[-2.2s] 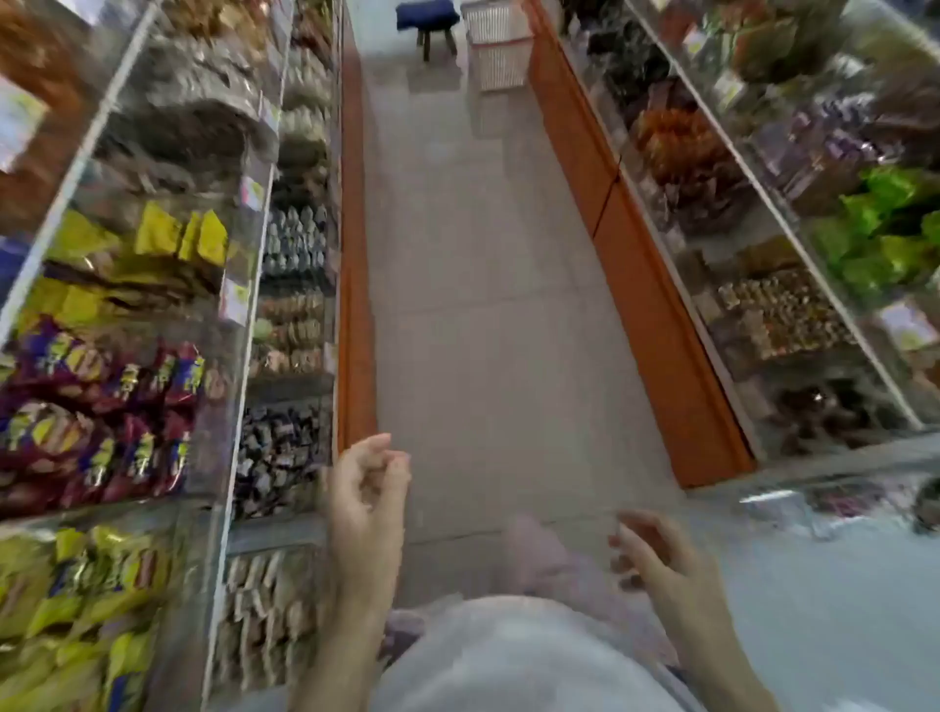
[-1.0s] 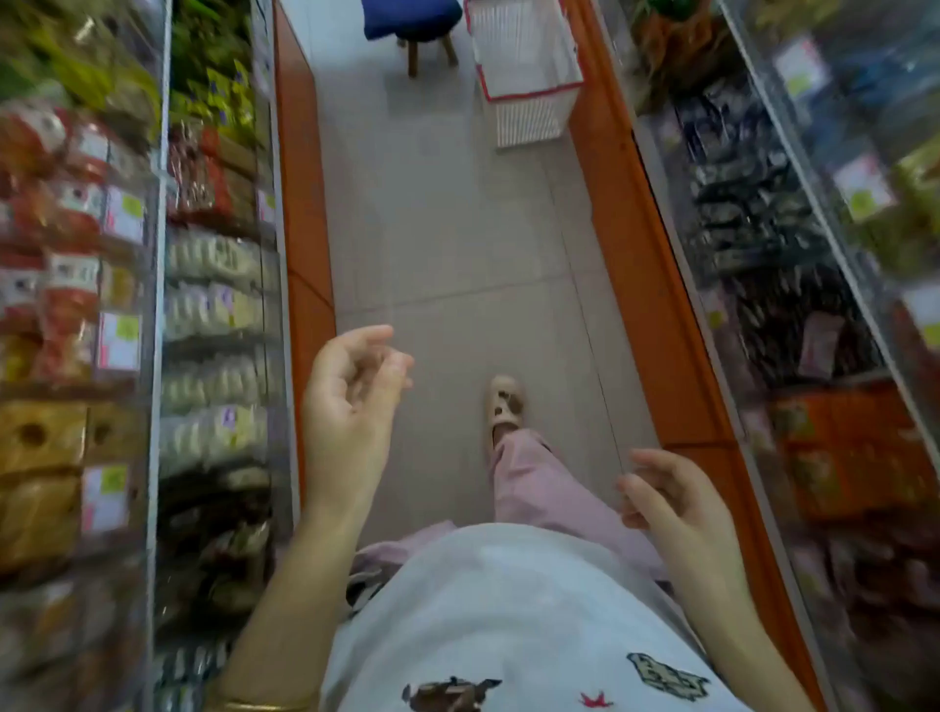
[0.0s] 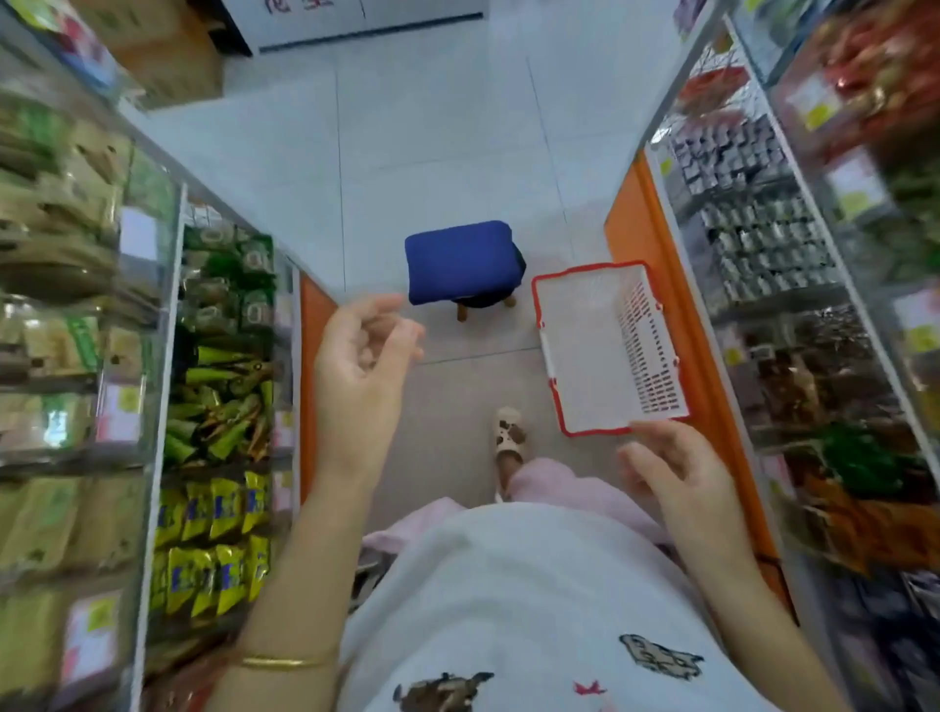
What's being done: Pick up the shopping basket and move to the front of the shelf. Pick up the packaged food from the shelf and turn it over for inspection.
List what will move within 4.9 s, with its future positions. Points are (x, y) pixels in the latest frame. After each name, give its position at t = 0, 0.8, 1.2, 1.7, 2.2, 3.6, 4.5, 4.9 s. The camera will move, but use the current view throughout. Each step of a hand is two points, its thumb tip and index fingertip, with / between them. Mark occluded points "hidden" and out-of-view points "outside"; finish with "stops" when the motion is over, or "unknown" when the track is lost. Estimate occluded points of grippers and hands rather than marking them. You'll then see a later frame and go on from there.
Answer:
white shopping basket with red rim: (609, 348) (609, 348) (609, 348) (609, 348) (596, 340) (622, 219) stops
small cartoon-printed snack packet: hidden hidden hidden hidden hidden hidden (680, 143) (699, 111)
left hand: (406, 323)/(402, 300) (533, 11)/outside (629, 40)/(645, 32) (685, 135)/(692, 135) (643, 189)/(653, 187) (656, 161)/(666, 161) (690, 112)/(699, 113) (688, 115)/(705, 108)
right hand: (629, 444)/(628, 424) (579, 166)/(588, 145) (683, 115)/(687, 110) (693, 162)/(696, 159) (635, 230)/(638, 233) (643, 208)/(652, 220) (684, 133)/(689, 136) (709, 108)/(705, 106)

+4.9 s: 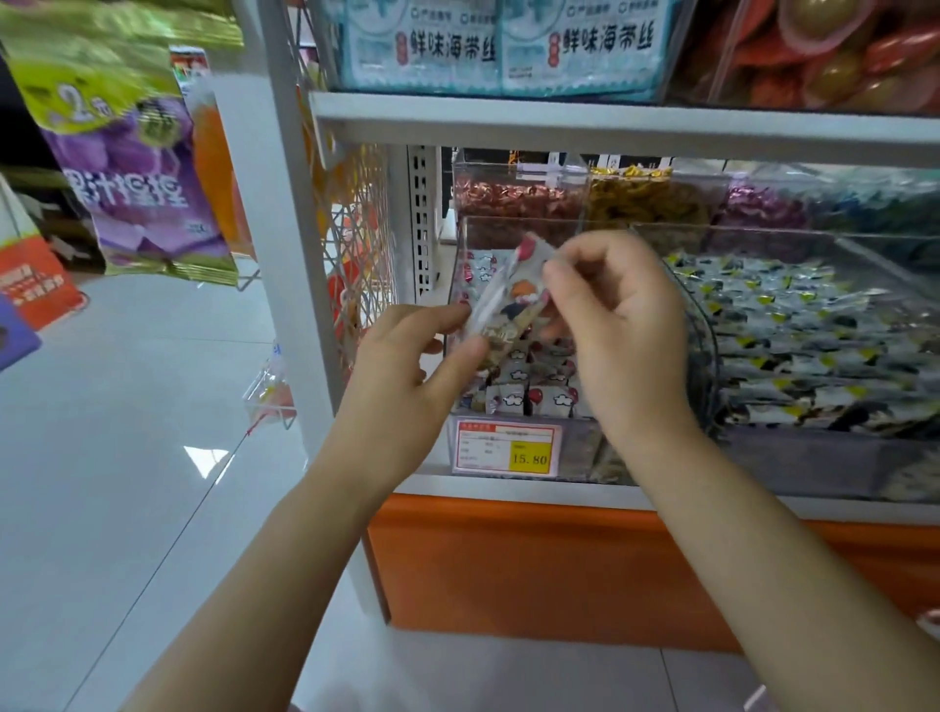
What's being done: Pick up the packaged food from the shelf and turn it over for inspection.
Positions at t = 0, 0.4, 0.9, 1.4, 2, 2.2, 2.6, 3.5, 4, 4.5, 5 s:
small cartoon-printed snack packet: (507, 301) (538, 377) (538, 354) (527, 369) (533, 383) (536, 383) (521, 385) (510, 392) (515, 365) (512, 348) (462, 402)
left hand: (480, 333)/(475, 298) (492, 387)/(494, 388) (460, 352)/(497, 350) (440, 342)/(475, 370) (488, 365)/(496, 347) (504, 378)/(505, 363) (473, 354)/(485, 374) (431, 350)/(461, 373) (452, 343)/(476, 394) (442, 323)/(450, 303) (457, 325)/(462, 287)
right hand: (550, 262)/(545, 264) (580, 330)/(567, 337) (605, 350)/(593, 355) (588, 351)/(585, 359) (557, 363)/(550, 355) (555, 352)/(553, 363) (552, 354)/(536, 368) (573, 365)/(539, 372) (572, 337)/(548, 344) (529, 318)/(526, 299) (464, 374)/(466, 392)

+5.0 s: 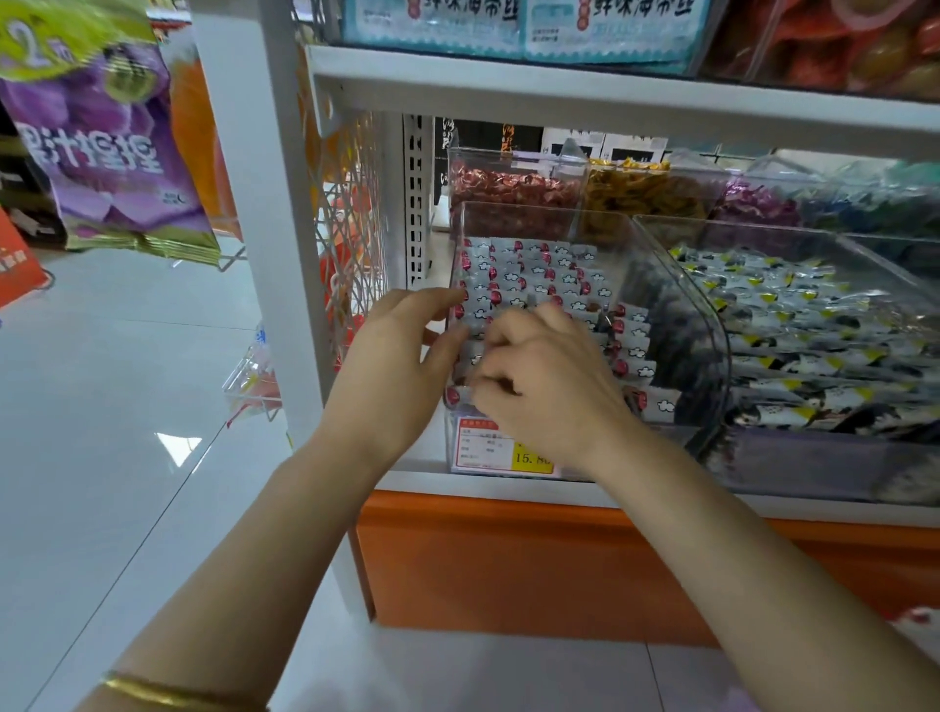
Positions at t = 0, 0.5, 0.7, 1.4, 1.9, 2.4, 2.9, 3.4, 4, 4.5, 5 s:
small cartoon-printed snack packet: (467, 398) (489, 395) stops
small cartoon-printed snack packet: hidden (473, 355) (490, 316) (527, 316) (562, 341) (533, 357) (530, 375) (522, 360) (514, 327) (471, 363) (471, 363)
small cartoon-printed snack packet: hidden hidden hidden hidden hidden hidden hidden hidden hidden (467, 335) (484, 291)
left hand: (459, 315)/(464, 274) (450, 308)/(453, 259) (439, 302)/(440, 261) (418, 281)/(469, 321) (483, 328)/(497, 367) (490, 330)/(499, 324) (479, 341)/(477, 366) (471, 332)/(491, 331) (438, 343)/(441, 300) (442, 338)/(449, 292) (436, 324)/(437, 282)
right hand: (466, 368)/(466, 386) (458, 334)/(470, 329) (502, 264)/(504, 270) (606, 364)/(602, 339) (642, 307)/(637, 329) (576, 344)/(568, 324) (569, 335)/(567, 353) (576, 322)/(550, 337) (508, 307)/(522, 262) (491, 315)/(452, 317) (498, 239)/(497, 248)

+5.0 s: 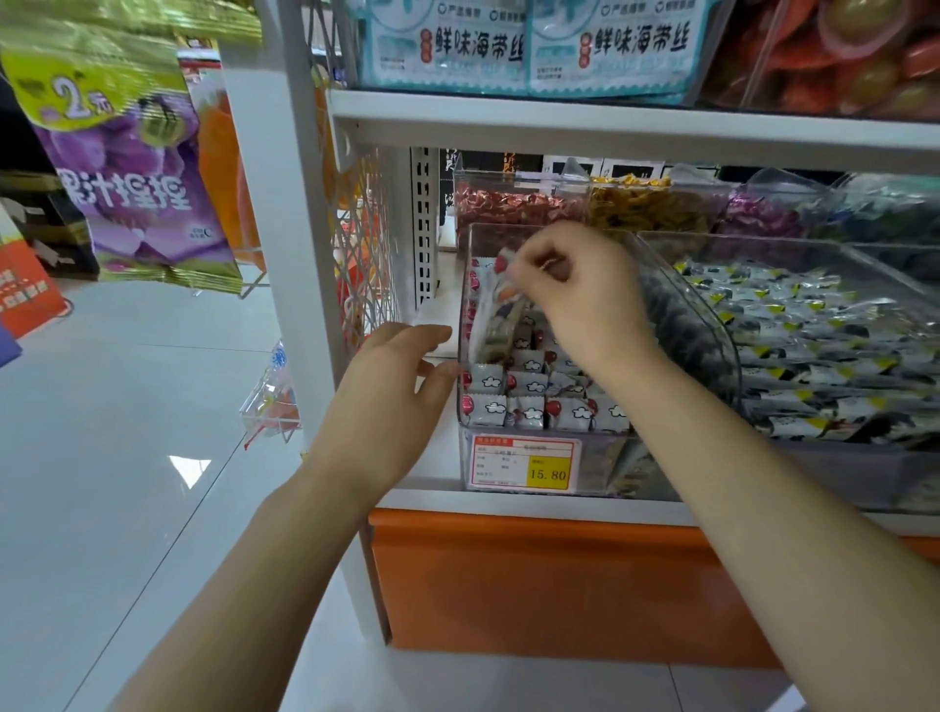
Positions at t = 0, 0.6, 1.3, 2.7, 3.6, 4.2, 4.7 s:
small cartoon-printed snack packet: (495, 311) (572, 352) (575, 349) (571, 394) (611, 341) (591, 345) (492, 324)
left hand: (449, 345)/(449, 304) (487, 316)/(512, 366) (512, 353)/(521, 374) (527, 357)/(509, 389) (525, 350)/(495, 334) (508, 350)/(493, 348) (487, 376)/(486, 363)
right hand: (508, 261)/(507, 270) (643, 347)/(624, 351) (634, 370)/(627, 341) (613, 351)/(611, 376) (632, 335)/(643, 310) (610, 334)/(628, 310) (467, 347)/(475, 315)

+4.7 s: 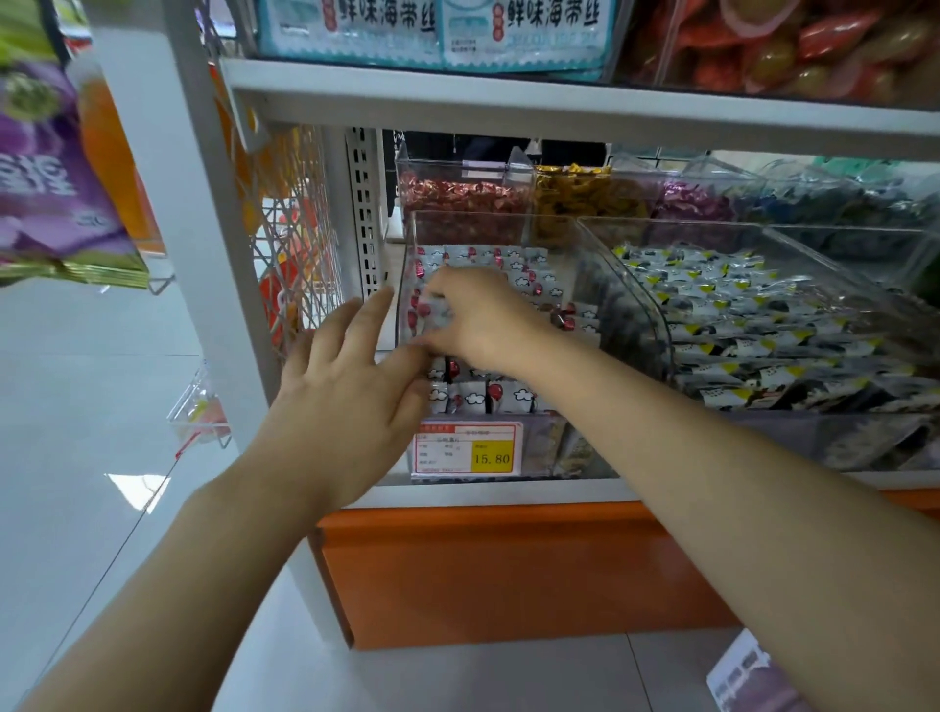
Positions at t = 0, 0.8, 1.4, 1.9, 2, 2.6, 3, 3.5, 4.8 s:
small cartoon-printed snack packet: hidden (420, 307) (496, 303) (507, 320) (513, 319) (519, 347) (534, 365) (507, 373) (502, 280)
left hand: (424, 365)/(427, 352) (373, 318)/(394, 285) (409, 281)/(440, 318) (414, 305)/(447, 331) (436, 320)/(468, 327) (465, 331)/(481, 301) (502, 357)/(493, 351) (459, 327)/(466, 352) (431, 327)/(426, 325)
right hand: (408, 337)/(415, 304) (418, 304)/(418, 300) (578, 276)/(563, 284) (584, 345)/(568, 322) (584, 341)/(575, 315) (564, 346)/(563, 320) (570, 320)/(567, 345) (551, 343)/(540, 364) (510, 260)/(528, 247)

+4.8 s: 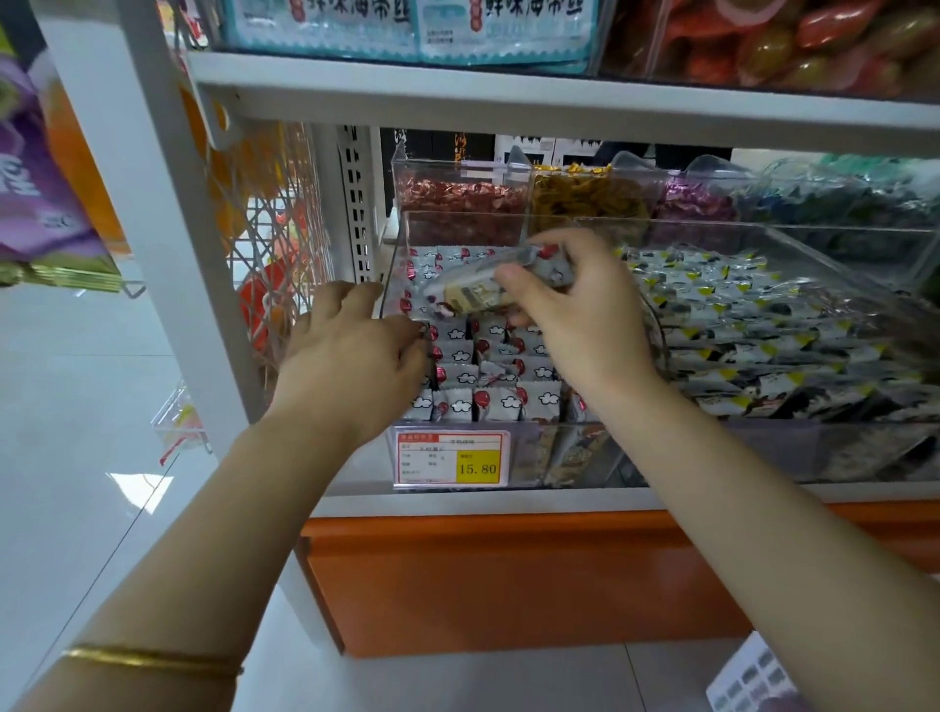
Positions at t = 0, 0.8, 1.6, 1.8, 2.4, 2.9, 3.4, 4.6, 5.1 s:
small cartoon-printed snack packet: (489, 283) (416, 287) hidden hidden hidden hidden hidden hidden hidden
small cartoon-printed snack packet: hidden hidden hidden (411, 286) (439, 269) (512, 344) (519, 327) (533, 389) (518, 381)
left hand: (417, 332)/(414, 329) (387, 321)/(381, 270) (390, 323)/(382, 276) (389, 319)/(380, 274) (384, 311)/(379, 269) (431, 303)/(452, 350) (436, 284)/(453, 365) (521, 370)/(519, 367) (474, 339)/(500, 382)
right hand: (497, 262)/(516, 249) (427, 275)/(419, 293) (410, 271)/(417, 283) (412, 290)/(421, 298) (477, 213)/(476, 220) (591, 317)/(573, 327) (587, 335)/(572, 325) (554, 343)/(554, 368) (547, 335)/(535, 360)

